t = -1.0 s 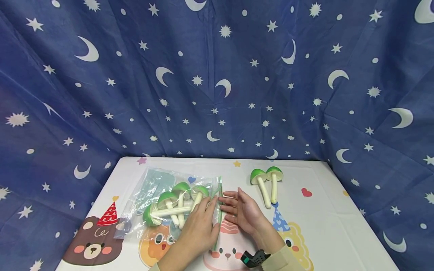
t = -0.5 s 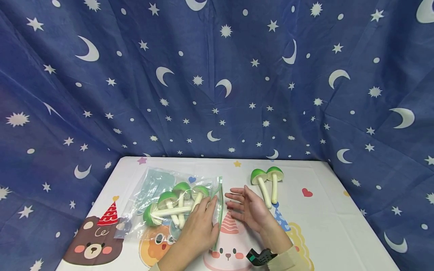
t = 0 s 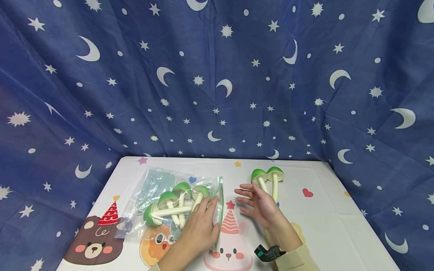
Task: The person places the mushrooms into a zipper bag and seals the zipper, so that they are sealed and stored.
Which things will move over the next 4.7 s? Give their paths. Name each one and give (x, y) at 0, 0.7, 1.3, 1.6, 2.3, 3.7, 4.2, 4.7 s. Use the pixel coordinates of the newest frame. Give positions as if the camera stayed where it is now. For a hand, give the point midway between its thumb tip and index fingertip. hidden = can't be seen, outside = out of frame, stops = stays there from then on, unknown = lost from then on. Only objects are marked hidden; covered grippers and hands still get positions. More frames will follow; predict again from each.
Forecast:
right hand: (244, 184) (257, 179) (267, 173) (269, 170) (270, 167) (259, 171) (255, 173) (254, 175)

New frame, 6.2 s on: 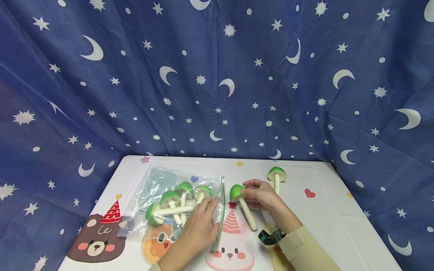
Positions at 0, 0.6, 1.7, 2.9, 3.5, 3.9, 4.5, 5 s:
green-capped toy mushroom: (242, 202) (232, 208) (224, 211) (220, 207) (219, 206) stops
right hand: (241, 187) (232, 194) (224, 195) (226, 193) (225, 194) stops

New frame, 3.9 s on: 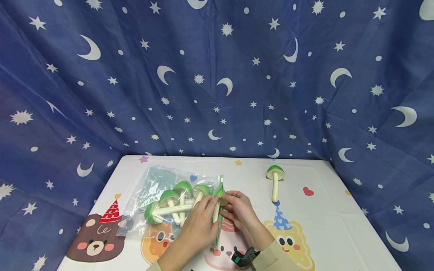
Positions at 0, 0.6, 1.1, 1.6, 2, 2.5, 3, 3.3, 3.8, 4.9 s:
green-capped toy mushroom: (218, 205) (217, 204) (218, 202) (218, 201) (216, 200) (212, 196) (209, 195) (208, 195) (205, 196) (196, 202)

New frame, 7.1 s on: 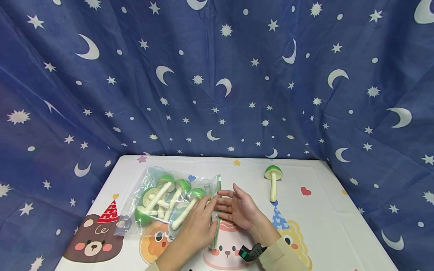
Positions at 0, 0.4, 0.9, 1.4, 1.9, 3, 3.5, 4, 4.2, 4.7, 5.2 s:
right hand: (224, 189) (228, 187) (232, 184) (237, 180) (242, 178) (262, 168) (273, 163) (283, 163) (285, 164) stops

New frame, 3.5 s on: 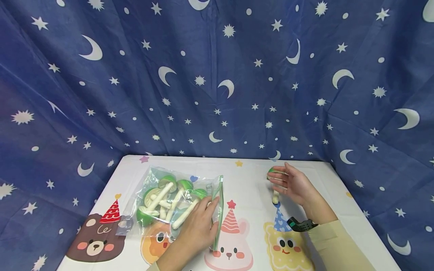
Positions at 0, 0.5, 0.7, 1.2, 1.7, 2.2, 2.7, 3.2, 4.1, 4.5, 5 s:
green-capped toy mushroom: (276, 181) (276, 181) (276, 181) (276, 181) (276, 181) (277, 183) (276, 183) (275, 184) (264, 189) (259, 193) (251, 198)
right hand: (276, 165) (286, 164) (288, 165) (292, 167) (289, 167) (282, 168) (276, 171) (276, 171) (269, 176) (263, 179) (255, 182)

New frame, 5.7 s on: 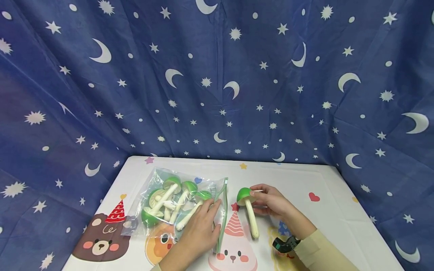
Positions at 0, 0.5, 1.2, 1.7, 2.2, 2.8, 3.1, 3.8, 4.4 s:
green-capped toy mushroom: (249, 208) (237, 212) (229, 213) (227, 213) (224, 212) stops
right hand: (249, 190) (237, 196) (229, 195) (227, 197) (227, 194) (227, 194) (227, 195) (227, 197) (226, 199)

